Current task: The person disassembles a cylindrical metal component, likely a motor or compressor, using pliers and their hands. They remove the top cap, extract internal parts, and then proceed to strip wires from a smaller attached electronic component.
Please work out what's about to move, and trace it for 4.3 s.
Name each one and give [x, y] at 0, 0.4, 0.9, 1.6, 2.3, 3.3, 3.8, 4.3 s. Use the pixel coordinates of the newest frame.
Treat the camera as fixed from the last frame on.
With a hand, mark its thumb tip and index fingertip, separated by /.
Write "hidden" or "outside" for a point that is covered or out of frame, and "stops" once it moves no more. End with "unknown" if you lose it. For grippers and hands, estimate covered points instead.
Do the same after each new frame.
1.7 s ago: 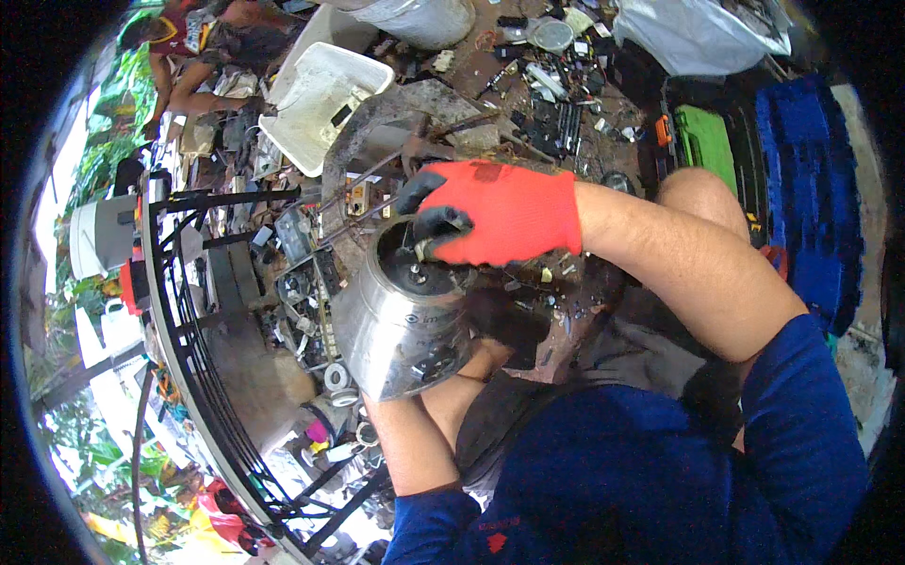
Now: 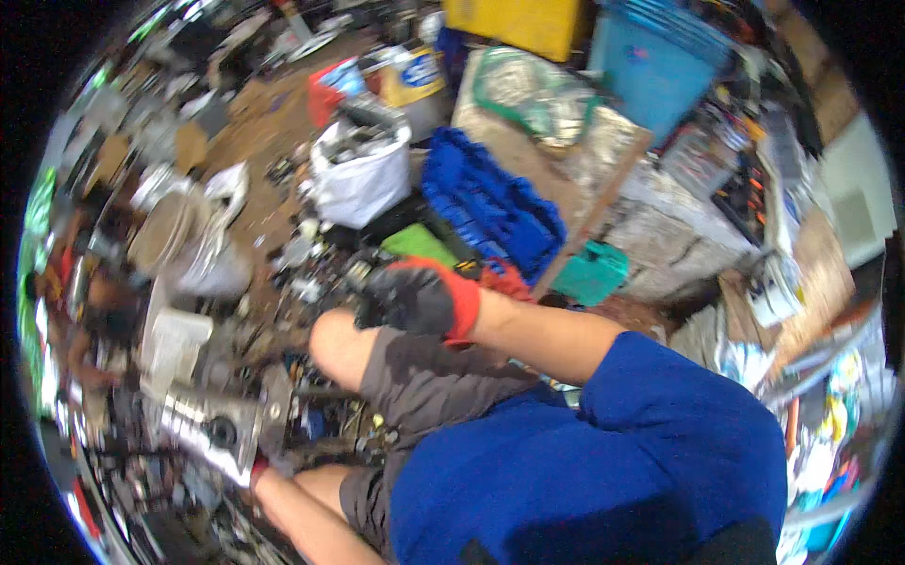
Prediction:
stainless steel conical housing: [209, 428] [209, 440] [235, 434] [233, 453] [217, 396] [237, 369] [263, 388] [278, 443]
small metal fastener: [362, 270] [610, 212] hidden hidden hidden hidden hidden hidden
electric motor with wires: hidden hidden hidden hidden hidden [210, 454] [201, 460] [207, 423]
left hand: [200, 422]/[175, 409] [207, 419]/[187, 402] [247, 414]/[232, 395] [234, 436]/[215, 423] [252, 445]/[225, 432] [223, 446]/[189, 466] [214, 450]/[181, 485] [221, 422]/[185, 436]
right hand: [378, 301]/[359, 287] [593, 228]/[602, 213] [753, 188]/[755, 188] [254, 454]/[196, 405] [237, 347]/[236, 349] [246, 294]/[225, 313] [249, 307]/[234, 323] [276, 430]/[242, 400]

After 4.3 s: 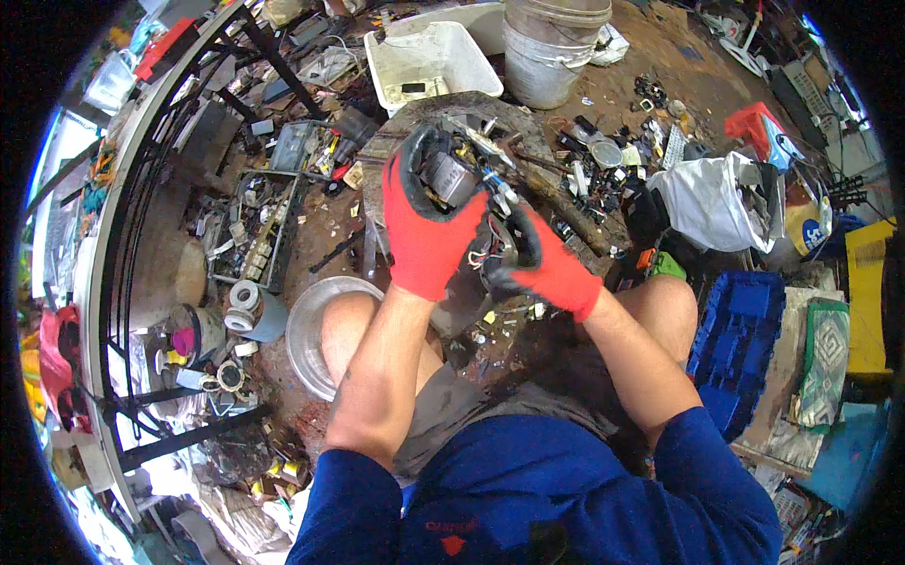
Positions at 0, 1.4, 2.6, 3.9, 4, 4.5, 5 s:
stainless steel conical housing: [478, 275] [488, 257] [503, 265] [448, 192] [432, 186] [425, 180] [460, 192]
electric motor with wires: [455, 167] [386, 158] [429, 190] stops
left hand: [479, 195]/[423, 141] [400, 174]/[379, 158] [484, 236]/[477, 200] [421, 169]/[437, 174] [409, 168]/[421, 170] [422, 187]/[432, 181] [445, 191]/[445, 182]
right hand: [499, 270]/[504, 201] [536, 223]/[537, 207] [581, 196]/[581, 184] [591, 434]/[597, 422] [585, 450]/[586, 444] [579, 480]/[589, 480] [599, 478]/[598, 479]

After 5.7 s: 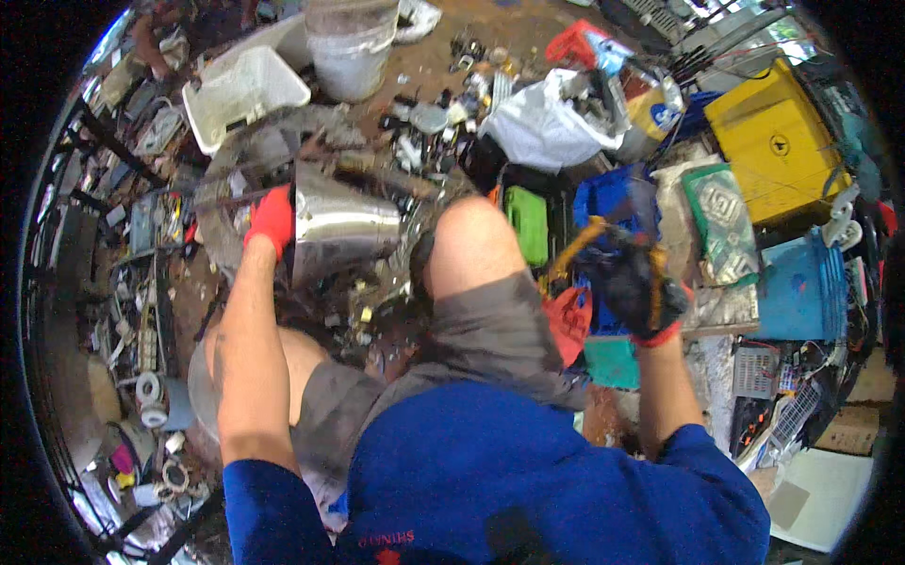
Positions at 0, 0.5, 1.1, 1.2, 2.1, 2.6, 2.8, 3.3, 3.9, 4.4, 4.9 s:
stainless steel conical housing: [339, 226] [339, 217] [342, 217] [342, 216] [340, 207] [345, 208] [340, 206] [354, 201] [355, 187] [361, 191] [366, 193]
yellow-handled snips: [622, 247] [454, 227] [427, 233] [427, 232] [302, 315] [389, 285] [273, 349] [324, 321] [332, 268] [322, 281] [346, 265]
left hand: [292, 202]/[293, 195] [297, 195]/[297, 192] [299, 190]/[299, 192] [297, 189]/[295, 193] [300, 186]/[301, 183] [315, 188]/[307, 185] [315, 194]/[310, 187] [322, 206]/[313, 194] [323, 208]/[317, 190] [327, 210]/[325, 184] [329, 214]/[327, 185]
right hand: [655, 273]/[610, 243] [496, 236]/[482, 253] [468, 229]/[444, 256] [462, 227]/[449, 270] [375, 372]/[339, 337] [427, 310]/[408, 294] [353, 376]/[329, 354] [367, 363]/[357, 316] [343, 268]/[317, 271] [339, 292]/[322, 286] [358, 271]/[341, 268]

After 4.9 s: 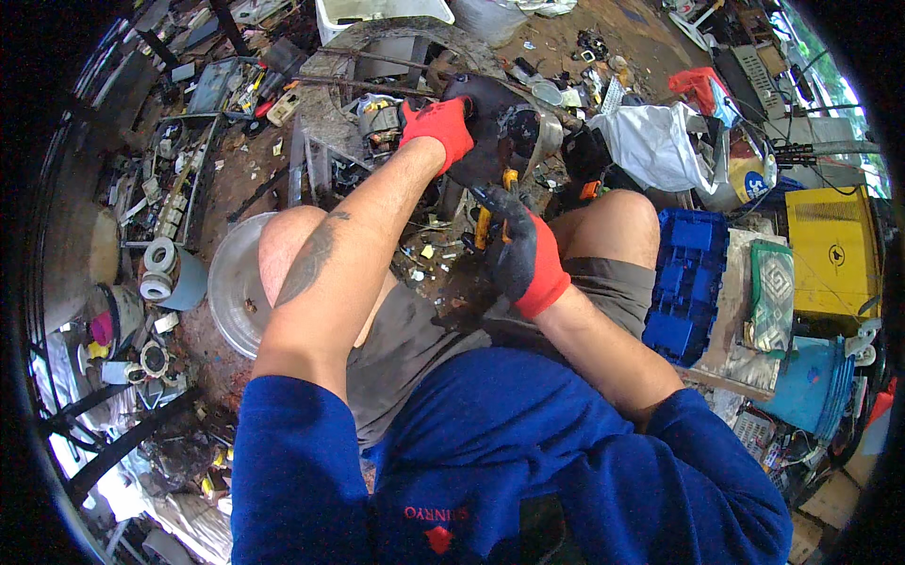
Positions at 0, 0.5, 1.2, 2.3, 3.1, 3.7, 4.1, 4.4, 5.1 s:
yellow-handled snips: [499, 186] [517, 190] [480, 167] [469, 164] [460, 166] [461, 166] [476, 167] [478, 166] [474, 157]
right hand: [500, 199]/[478, 189] [519, 200]/[496, 188] [482, 153]/[461, 148] [453, 144]/[433, 147] [438, 185]/[435, 173] [453, 164]/[442, 162] [463, 161]/[449, 162] [466, 177]/[455, 173] [465, 186]/[457, 174]

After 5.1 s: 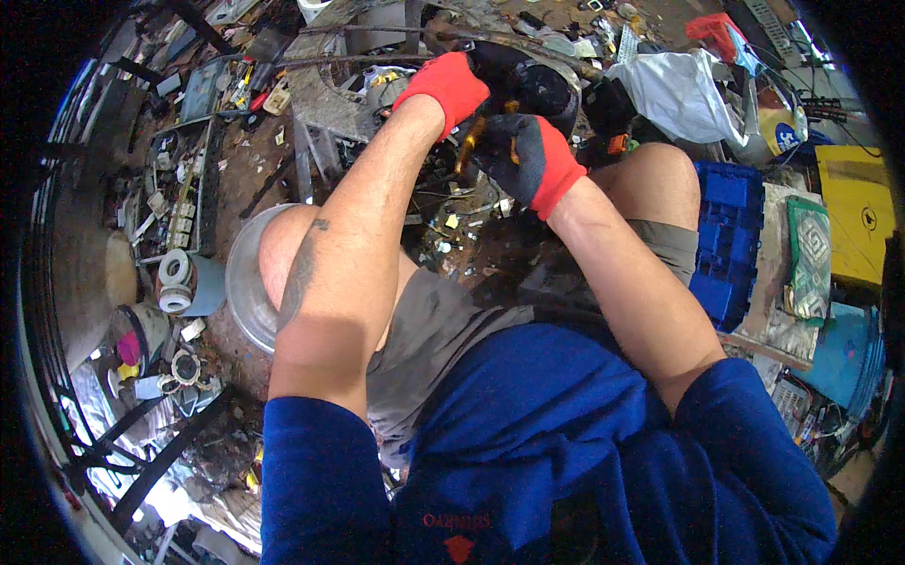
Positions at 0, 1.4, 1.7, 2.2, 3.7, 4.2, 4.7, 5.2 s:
right hand: [485, 152]/[475, 140] [491, 111]/[472, 121] [488, 112]/[469, 124] [477, 134]/[463, 144] [487, 104]/[469, 122] [475, 137]/[466, 142] [483, 127]/[474, 135] [470, 140]/[462, 148]

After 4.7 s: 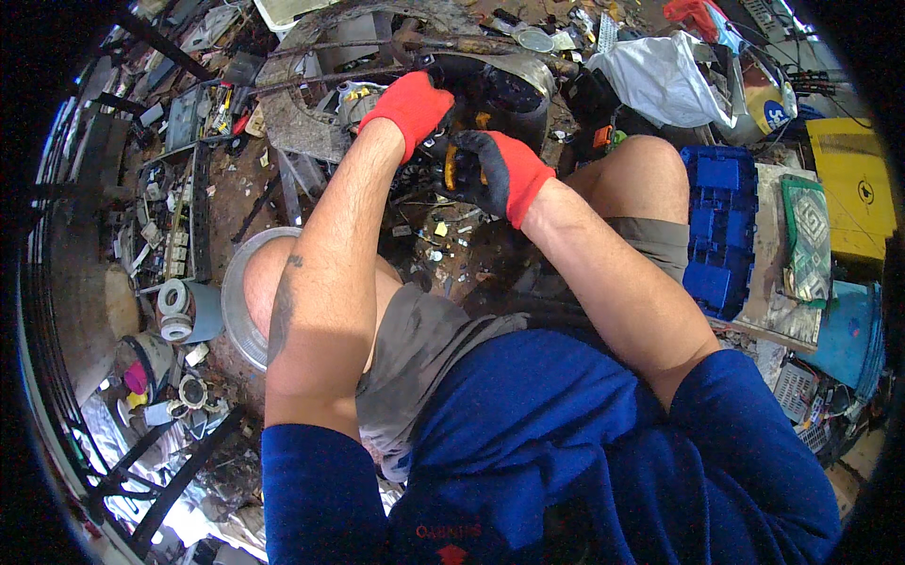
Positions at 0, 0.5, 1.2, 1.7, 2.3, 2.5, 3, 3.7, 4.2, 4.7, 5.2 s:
stainless steel conical housing: [495, 93] [490, 93] [476, 105] [475, 100] [471, 98] [500, 115] stops
electric motor with wires: [359, 106] [359, 106] hidden hidden hidden hidden [391, 152] [397, 127] [383, 127] [396, 137] [397, 141]
yellow-handled snips: [468, 134] [466, 134] [471, 130] [457, 135] [461, 141] [490, 144] [510, 162] [539, 140] [529, 154] [527, 151] [542, 145]
left hand: [446, 96]/[432, 95] [441, 93]/[429, 93] [438, 99]/[431, 93] [417, 107]/[405, 97] [412, 115]/[405, 111] [436, 123]/[431, 109] [423, 141]/[426, 129] [416, 132]/[424, 117] [401, 123]/[406, 120] [424, 106]/[420, 117] [406, 140]/[421, 127]
right hand: [455, 136]/[446, 145] [446, 148]/[439, 158] [464, 141]/[452, 157] [457, 110]/[443, 127] [441, 162]/[435, 166] [484, 168]/[497, 133] [530, 205]/[521, 155] [551, 169]/[561, 106] [546, 184]/[563, 146] [547, 179]/[561, 164] [556, 170]/[556, 144]

